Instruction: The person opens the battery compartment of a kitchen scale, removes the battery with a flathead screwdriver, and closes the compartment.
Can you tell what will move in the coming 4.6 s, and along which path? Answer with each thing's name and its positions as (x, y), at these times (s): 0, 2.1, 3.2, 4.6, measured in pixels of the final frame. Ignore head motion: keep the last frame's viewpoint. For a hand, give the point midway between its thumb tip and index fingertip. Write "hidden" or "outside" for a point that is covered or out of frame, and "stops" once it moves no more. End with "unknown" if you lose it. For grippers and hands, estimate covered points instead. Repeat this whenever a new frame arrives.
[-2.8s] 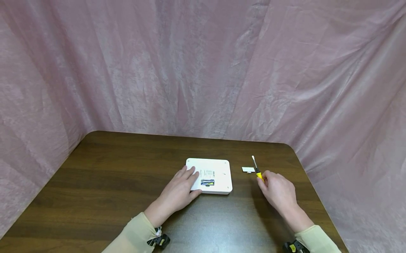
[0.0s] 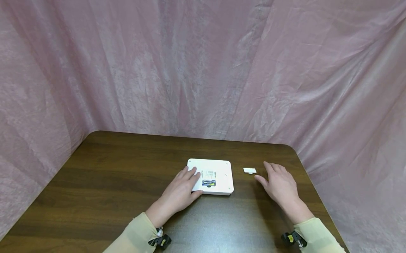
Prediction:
blue and yellow AAA battery: (209, 181) (210, 182) (215, 179) (245, 178)
right hand: (258, 169) (212, 182) (217, 180) (247, 181)

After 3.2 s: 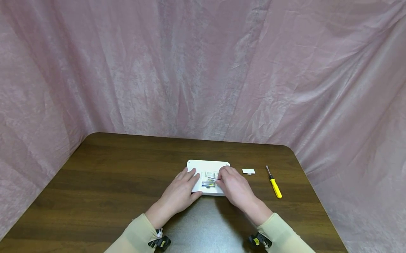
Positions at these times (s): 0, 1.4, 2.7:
blue and yellow AAA battery: (214, 179) (244, 178) hidden
right hand: (216, 181) (246, 181) unknown

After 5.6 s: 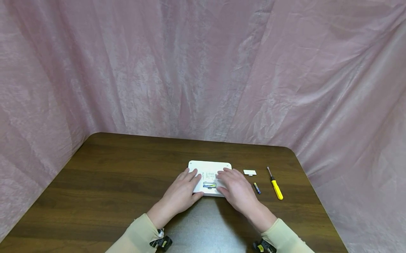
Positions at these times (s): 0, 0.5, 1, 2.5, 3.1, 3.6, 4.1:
blue and yellow AAA battery: (209, 186) (209, 186) (210, 186) (209, 185) (213, 181) (224, 180) (238, 181)
right hand: (215, 183) (210, 186) (212, 187) (213, 182) (217, 181) (228, 181) (240, 183)

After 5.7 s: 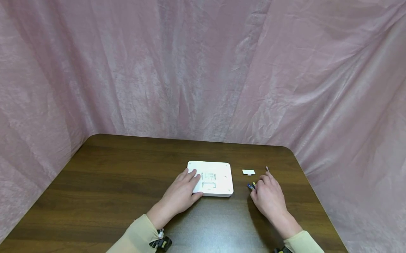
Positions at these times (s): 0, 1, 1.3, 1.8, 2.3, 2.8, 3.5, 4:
right hand: (255, 190) (252, 193) (252, 193) (248, 187) (238, 186) (233, 187) (236, 183) (244, 175)

